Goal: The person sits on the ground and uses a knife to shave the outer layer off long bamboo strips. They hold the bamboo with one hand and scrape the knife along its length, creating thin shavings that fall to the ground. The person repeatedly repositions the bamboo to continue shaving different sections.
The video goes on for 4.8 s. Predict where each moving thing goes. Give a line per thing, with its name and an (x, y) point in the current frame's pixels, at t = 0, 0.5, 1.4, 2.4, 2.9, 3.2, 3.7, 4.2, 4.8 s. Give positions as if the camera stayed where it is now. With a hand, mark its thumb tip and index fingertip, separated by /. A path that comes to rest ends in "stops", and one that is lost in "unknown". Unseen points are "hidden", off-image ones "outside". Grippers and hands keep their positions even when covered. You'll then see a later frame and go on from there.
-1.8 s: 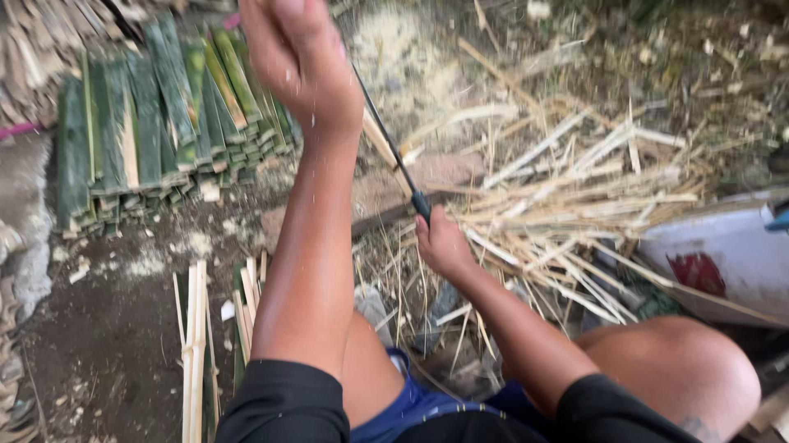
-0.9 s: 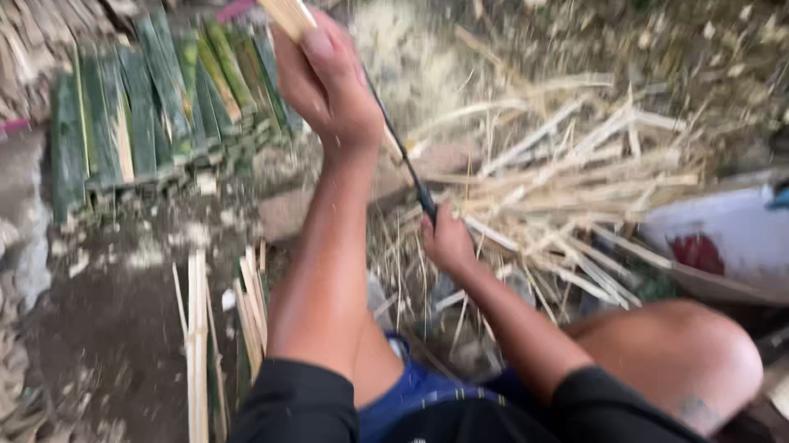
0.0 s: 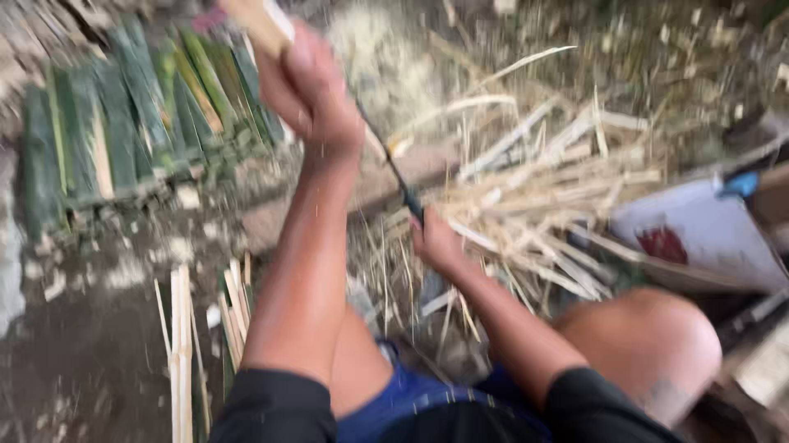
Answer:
machete with black and blue handle: (386, 153) (397, 159) (404, 214) (370, 215) (386, 195) (378, 208) (391, 189) (411, 217) (371, 213)
long pale bamboo strip: (308, 71) (321, 30) (275, 123) (268, 235) (213, 200) (230, 197) (241, 160) (259, 141) (275, 201)
left hand: (302, 67)/(321, 59) (302, 28)/(320, 22) (266, 102)/(282, 116) (263, 196)/(265, 198) (174, 174)/(212, 169) (214, 155)/(223, 156) (211, 114)/(230, 142) (231, 107)/(234, 128) (260, 158)/(260, 168)
right hand: (411, 221)/(424, 219) (411, 208)/(423, 207) (419, 268)/(430, 260) (396, 296)/(409, 270) (390, 249)/(407, 238) (392, 263)/(407, 253) (407, 248)/(420, 239) (419, 270)/(432, 257) (380, 266)/(392, 261)

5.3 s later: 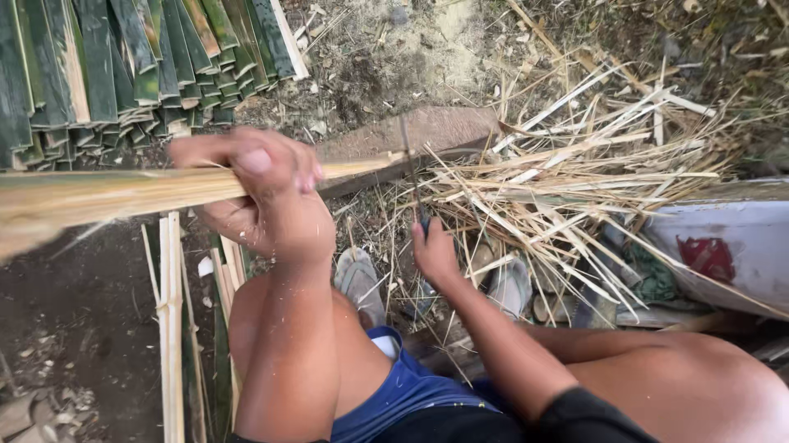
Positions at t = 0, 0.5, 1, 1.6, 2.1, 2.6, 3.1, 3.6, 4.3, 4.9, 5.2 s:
machete with black and blue handle: (412, 175) (387, 151) (424, 151) (316, 182) (384, 149) (400, 156) (402, 155) (406, 166) (362, 179) (391, 172) (384, 166)
long pale bamboo strip: (234, 182) (193, 167) (172, 170) (245, 262) (216, 265) (193, 246) (160, 238) (193, 223) (203, 260) (251, 218) (227, 233)
left hand: (260, 148)/(245, 152) (212, 150)/(224, 160) (165, 164)/(163, 127) (228, 308)/(220, 244) (232, 280)/(216, 248) (198, 269)/(181, 242) (120, 256)/(154, 230) (192, 253)/(207, 199) (167, 301)/(171, 256) (159, 256)/(217, 253) (187, 272)/(201, 235)
right hand: (416, 226)/(426, 233) (397, 223)/(407, 216) (433, 208)/(447, 208) (393, 285)/(403, 255) (400, 223)/(414, 213) (401, 213)/(416, 209) (412, 212)/(429, 211) (421, 235)/(433, 239) (373, 250)/(393, 237) (382, 230)/(402, 224) (382, 218)/(397, 213)

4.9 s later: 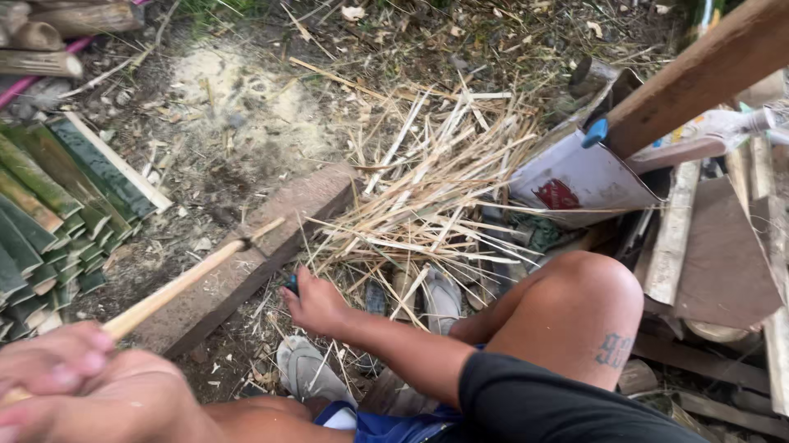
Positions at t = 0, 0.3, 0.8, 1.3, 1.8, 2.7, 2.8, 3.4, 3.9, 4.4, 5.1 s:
machete with black and blue handle: (261, 252) (260, 251) (301, 236) (224, 242) (238, 230) (289, 159) (463, 174) (486, 238) (510, 236) (479, 203) (294, 238)
long pale bamboo strip: (86, 345) (47, 364) outside outside outside (26, 200) (22, 194) (57, 187) (30, 197) (52, 193) outside
left hand: outside/(63, 394) outside/(25, 380) outside outside outside (17, 202)/(54, 166) (26, 200)/(63, 166) (57, 190)/(83, 158) (35, 195)/(75, 171) (57, 192)/(85, 167) (8, 232)/(43, 191)
right hand: (276, 305)/(295, 291) (279, 296)/(294, 285) (321, 270)/(337, 263) (279, 301)/(287, 283) (278, 283)/(278, 262) (321, 267)/(315, 254) (355, 282)/(345, 261) (360, 283)/(353, 254) (362, 273)/(342, 247) (332, 269)/(323, 255) (315, 278)/(329, 277)

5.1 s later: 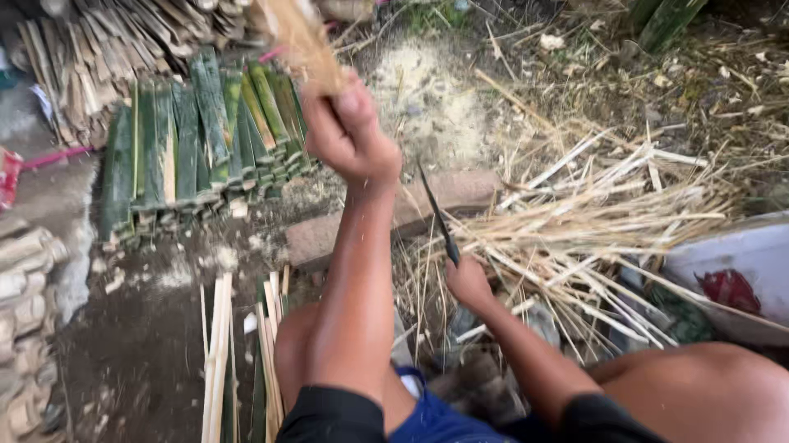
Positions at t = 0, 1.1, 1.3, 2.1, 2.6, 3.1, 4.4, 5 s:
machete with black and blue handle: (440, 221) (430, 231) (449, 239) (415, 224) (441, 254) (449, 262) (415, 205) (422, 206)
long pale bamboo strip: (330, 86) (299, 129) (285, 123) (304, 127) (286, 133) (448, 121) (363, 159) (393, 219)
left hand: (346, 111)/(360, 97) (324, 128)/(325, 125) (354, 146)/(335, 131) (368, 153)/(334, 139) (363, 171)/(335, 159) (382, 102)/(393, 106) (358, 164)/(374, 156) (395, 234)/(386, 203)
right hand: (443, 263)/(454, 268) (437, 280)/(451, 278) (453, 279)/(461, 283) (427, 271)/(440, 267) (451, 293)/(462, 296) (455, 300)/(461, 309) (452, 321)/(463, 289) (445, 299)/(457, 280)

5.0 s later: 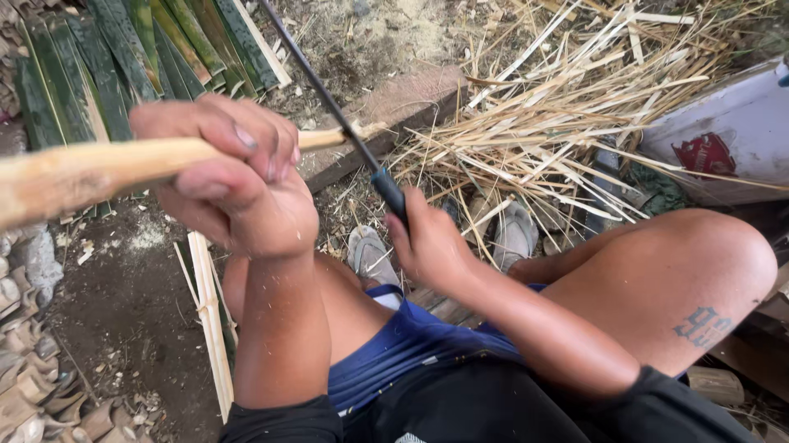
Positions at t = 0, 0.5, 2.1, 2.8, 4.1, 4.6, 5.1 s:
machete with black and blue handle: (339, 117) (342, 134) (377, 152) (323, 162) (410, 154) (290, 168) (344, 143)
long pale bamboo strip: (216, 153) (180, 135) (66, 163) (93, 190) (28, 154) (134, 251) (115, 272)
left hand: (197, 178)/(219, 129) (170, 170)/(199, 122) outside (33, 255)/(125, 169) (10, 153)/(19, 114) (164, 242)/(145, 205) (140, 277)/(139, 230)
right hand: (384, 218)/(394, 196) (376, 210)/(392, 182) (404, 219)/(413, 206) (381, 242)/(388, 211) (427, 203)/(439, 201) (366, 254)/(374, 227) (378, 227)/(394, 224)

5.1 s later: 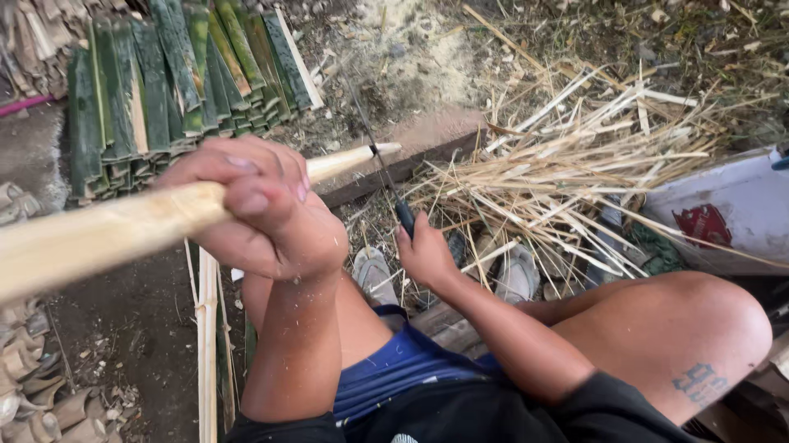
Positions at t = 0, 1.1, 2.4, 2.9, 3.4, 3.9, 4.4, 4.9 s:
machete with black and blue handle: (377, 158) (373, 138) (395, 142) (406, 180) (419, 179) (395, 170) (309, 158) (379, 143)
long pale bamboo strip: (228, 199) (161, 111) (292, 48) (295, 49) (259, 59) (216, 101) (243, 154) (215, 148)
left hand: (255, 201)/(245, 173) (170, 99)/(174, 89) (303, 49)/(310, 44) (318, 44)/(320, 51) (244, 15)/(268, 39) (195, 94)/(223, 81) (211, 154)/(226, 139) (198, 152)/(214, 146)
right hand: (397, 239)/(412, 239) (390, 206)/(405, 208) (408, 195)/(414, 204) (405, 209)/(416, 213) (434, 237)/(443, 236) (413, 241)/(426, 234) (376, 248)/(382, 224) (391, 220)/(407, 220)

